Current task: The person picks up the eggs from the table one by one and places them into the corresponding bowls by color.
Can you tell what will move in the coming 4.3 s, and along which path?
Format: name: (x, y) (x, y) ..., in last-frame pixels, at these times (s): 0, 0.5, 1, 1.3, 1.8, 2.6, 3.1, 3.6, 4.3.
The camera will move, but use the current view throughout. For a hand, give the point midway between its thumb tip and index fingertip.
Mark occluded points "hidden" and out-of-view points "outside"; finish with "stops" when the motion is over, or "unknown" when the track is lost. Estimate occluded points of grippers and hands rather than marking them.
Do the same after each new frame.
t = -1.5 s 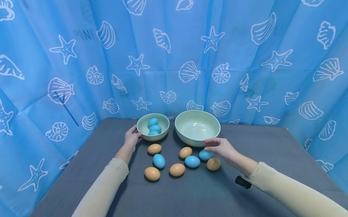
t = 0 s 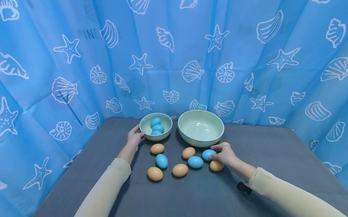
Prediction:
blue egg: (208, 155) (209, 150) (205, 145) (200, 142) (190, 135) (174, 125) (167, 122) (162, 127) (162, 130)
right hand: (214, 153) (214, 148) (209, 143) (204, 139) (194, 133) (178, 122) (170, 120) (166, 125) (167, 126)

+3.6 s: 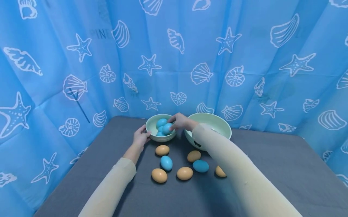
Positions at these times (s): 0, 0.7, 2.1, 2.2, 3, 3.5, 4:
right hand: (172, 126) (173, 128) (191, 135) (193, 138) (203, 153) (205, 158) (206, 164)

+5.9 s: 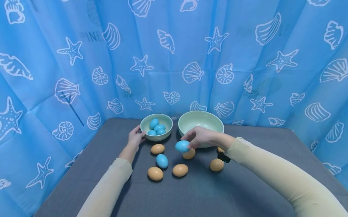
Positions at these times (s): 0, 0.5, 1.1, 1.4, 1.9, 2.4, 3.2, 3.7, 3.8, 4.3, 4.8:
blue egg: (183, 146) (175, 136) (171, 125) (168, 122) (165, 122) (162, 124) (160, 127) (165, 128) stops
right hand: (187, 145) (181, 135) (176, 123) (173, 121) (169, 121) (166, 123) (166, 125) (171, 123) (172, 124) (168, 143) (165, 156)

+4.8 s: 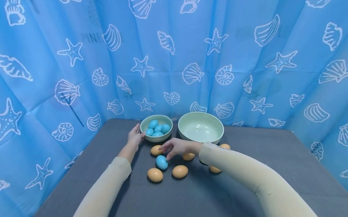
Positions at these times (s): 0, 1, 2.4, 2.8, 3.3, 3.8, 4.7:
blue egg: (162, 163) (161, 162) (161, 134) (158, 128) (153, 127) stops
right hand: (166, 155) (164, 162) (164, 132) (161, 127) (157, 127) (158, 127) (182, 118)

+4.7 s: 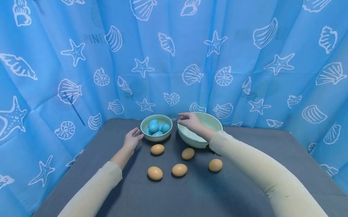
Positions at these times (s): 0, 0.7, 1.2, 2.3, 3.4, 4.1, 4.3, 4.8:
brown egg: (155, 173) (155, 173) (155, 173) (155, 173) (172, 149) (185, 133) (187, 130) (193, 126)
left hand: (143, 131) (149, 146) (153, 162) (159, 172) (175, 148) (189, 131) (191, 129) (196, 125)
right hand: (181, 118) (218, 119) (224, 126) stops

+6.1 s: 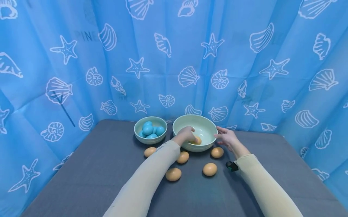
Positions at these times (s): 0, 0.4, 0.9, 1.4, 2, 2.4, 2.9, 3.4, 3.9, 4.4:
brown egg: (150, 152) (150, 152) (150, 152) (150, 152) (150, 152) (151, 153) (152, 152) (154, 150) (159, 144) (168, 135)
left hand: (200, 135) (193, 131) (175, 138) (164, 145) (154, 150) (155, 151) (157, 152) (158, 149) (164, 142) (173, 134)

